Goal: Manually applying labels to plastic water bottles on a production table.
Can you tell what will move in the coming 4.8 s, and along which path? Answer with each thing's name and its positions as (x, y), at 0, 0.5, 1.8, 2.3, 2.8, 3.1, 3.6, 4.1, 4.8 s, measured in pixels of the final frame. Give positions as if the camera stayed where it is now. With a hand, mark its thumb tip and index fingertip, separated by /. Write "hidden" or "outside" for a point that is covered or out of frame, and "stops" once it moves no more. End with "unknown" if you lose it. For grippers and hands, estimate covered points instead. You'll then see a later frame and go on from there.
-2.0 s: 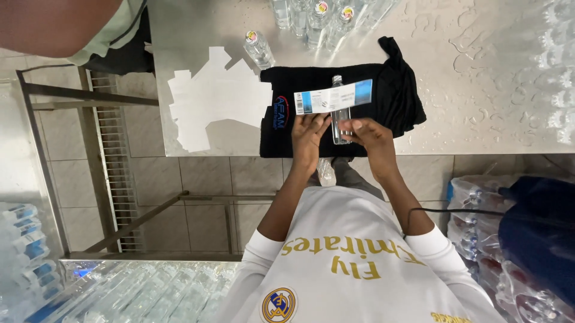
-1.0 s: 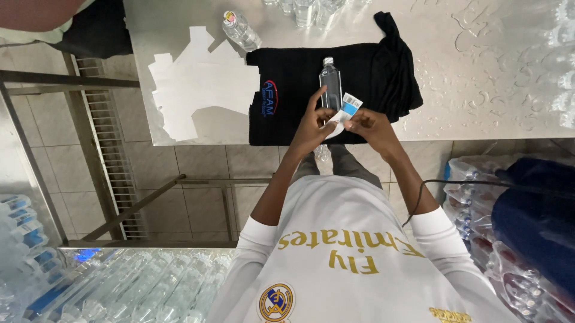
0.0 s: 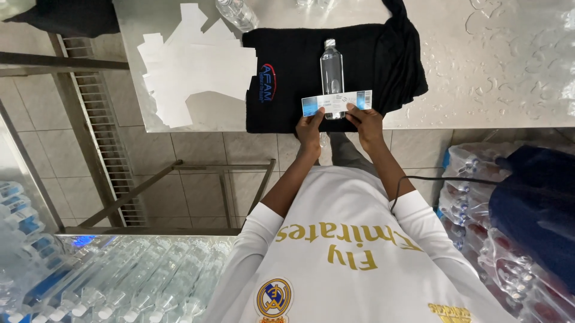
clear plastic water bottle: (332, 77) (332, 77) (326, 73) (301, 93) (318, 97) (331, 96) (420, 88) (389, 74) hidden
blue and white label: (337, 103) (334, 104) (333, 99) (333, 103) (338, 123) (346, 120) (376, 79) (357, 88) hidden
left hand: (325, 109)/(320, 108) (321, 110)/(318, 111) (323, 112)/(319, 108) (303, 83)/(279, 68) (331, 89)/(310, 76) (350, 93)/(329, 66) (378, 111)/(375, 83) (363, 106)/(348, 72) outside
right hand: (348, 103)/(353, 110) (344, 101)/(352, 110) (335, 106)/(352, 97) (337, 123)/(358, 85) (335, 109)/(336, 89) (353, 117)/(355, 105) (395, 87)/(411, 78) (371, 92)/(388, 58) (453, 3)/outside

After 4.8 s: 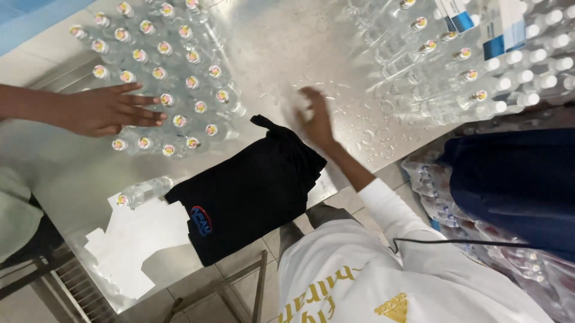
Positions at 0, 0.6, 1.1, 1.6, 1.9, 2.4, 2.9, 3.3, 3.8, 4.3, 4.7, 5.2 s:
clear plastic water bottle: hidden (393, 74) (295, 167) (223, 205) stops
blue and white label: hidden hidden hidden hidden hidden hidden hidden (457, 21) (318, 123) (244, 226) (234, 246) (226, 248)
left hand: (108, 79)/(138, 46) (60, 199)/(84, 193) outside outside (213, 235)/(203, 235) (233, 209)/(231, 205) (292, 204)/(297, 196) (272, 212)/(275, 206) (270, 197)/(268, 177) (228, 237)/(225, 224) (230, 251)/(233, 241) (194, 251)/(195, 245)
right hand: (300, 112)/(303, 89) (385, 72)/(408, 60) (276, 156)/(288, 140) (413, 63)/(410, 57) (453, 32)/(459, 15) (445, 52)/(443, 51) (481, 27)/(478, 27) (452, 19)/(455, 16) (355, 129)/(358, 122) (257, 237)/(255, 226) (236, 250)/(233, 240) (281, 261)/(278, 258)

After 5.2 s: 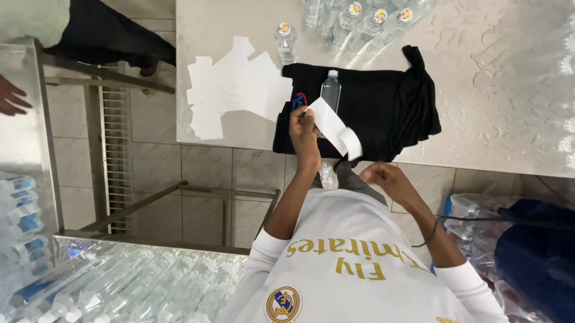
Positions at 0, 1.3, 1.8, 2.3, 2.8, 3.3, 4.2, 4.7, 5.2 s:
blue and white label: (335, 129) (362, 130) (328, 115) (367, 93) (323, 124) (331, 128) stops
left hand: (310, 112)/(308, 111) (375, 146)/(366, 113) (278, 105)/(288, 102) (292, 109)/(302, 109) (319, 122)/(317, 122) (321, 128)/(316, 127) (320, 127)/(313, 137) (319, 128)/(313, 137) (321, 126)/(316, 133)
right hand: (366, 174)/(364, 171) (364, 126)/(362, 125) (375, 115)/(373, 116) (376, 130)/(368, 127) (364, 138)/(357, 137) (339, 129)/(343, 130) (339, 126)/(342, 128) (338, 126)/(342, 128) (332, 129)/(342, 127)

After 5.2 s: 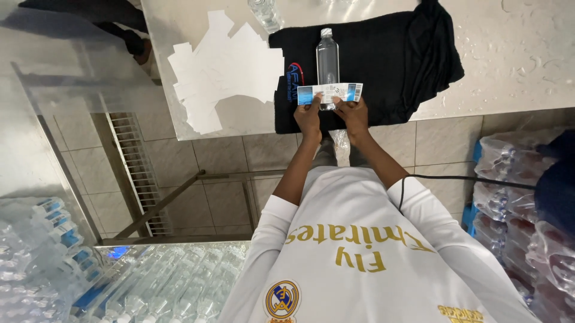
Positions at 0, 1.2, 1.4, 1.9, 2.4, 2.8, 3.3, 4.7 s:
clear plastic water bottle: (328, 67) (350, 74) (364, 72) (447, 46) (480, 63) (366, 53) outside outside
blue and white label: (330, 93) (382, 82) (387, 97) (399, 64) (430, 71) (349, 71) hidden hidden
left hand: (320, 95)/(316, 104) (362, 61)/(335, 57) (380, 61)/(353, 50) (480, 64)/outside (430, 79)/(426, 49) (358, 98)/(325, 75) (286, 45)/(244, 29) (377, 59)/(340, 38)
right hand: (332, 97)/(343, 92) (370, 96)/(386, 63) (395, 70)/(378, 68) (410, 77)/(435, 44) (437, 79)/(471, 46) (351, 78)/(369, 35) (287, 6)/outside outside

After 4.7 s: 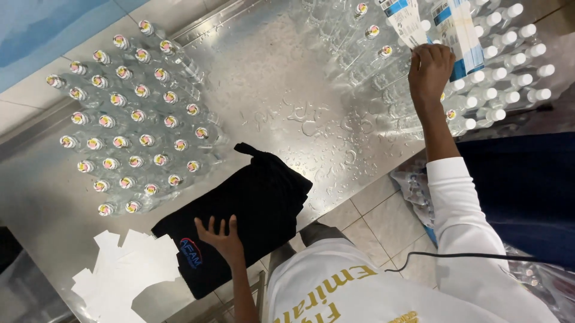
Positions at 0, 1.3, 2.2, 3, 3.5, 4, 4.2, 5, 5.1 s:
clear plastic water bottle: hidden (339, 89) (212, 235) (216, 230) stops
blue and white label: (409, 27) (233, 239) (190, 277) (198, 257) (217, 257) (231, 254) (236, 255) stops
left hand: (233, 219)/(196, 220) (223, 245)/(218, 236) (173, 285)/(176, 279) (185, 271)/(190, 264) (206, 269)/(204, 258) (226, 257)/(225, 248) (228, 258)/(226, 249) (240, 256)/(236, 245) (242, 254)/(238, 244)
right hand: (417, 51)/(414, 51) (330, 92)/(353, 74) (219, 227)/(228, 210) (227, 211)/(226, 207) (219, 267)/(208, 253) (229, 266)/(223, 250) (233, 264)/(227, 249) (227, 270)/(225, 257) (235, 256)/(235, 257)

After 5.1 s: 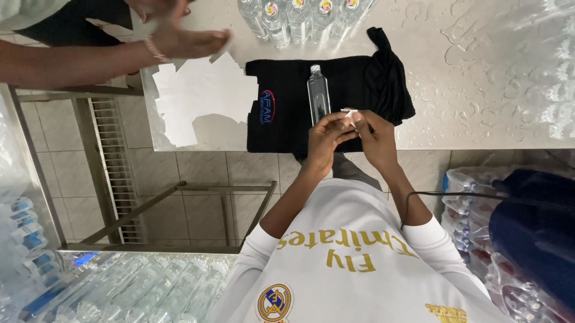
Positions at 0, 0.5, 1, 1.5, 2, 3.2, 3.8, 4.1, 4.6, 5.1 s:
blue and white label: (349, 117) (344, 118) (346, 121) (334, 128) (304, 122) (324, 111) (327, 115) (323, 116) (327, 121) (324, 121)
left hand: (346, 122)/(347, 112) (310, 104)/(307, 102) (341, 113)/(342, 105) (341, 138)/(334, 109) (274, 107)/(286, 101) (312, 116)/(308, 120) (322, 117)/(318, 106) (313, 118)/(308, 117) (316, 124)/(312, 126) (316, 124)/(311, 124)
right hand: (353, 113)/(347, 118) (375, 139)/(368, 143) (352, 113)/(353, 102) (340, 117)/(340, 116) (328, 115)/(326, 111) (371, 127)/(357, 116) (365, 106)/(351, 108) (359, 131)/(355, 124) (336, 124)/(339, 129) (332, 122)/(337, 125)

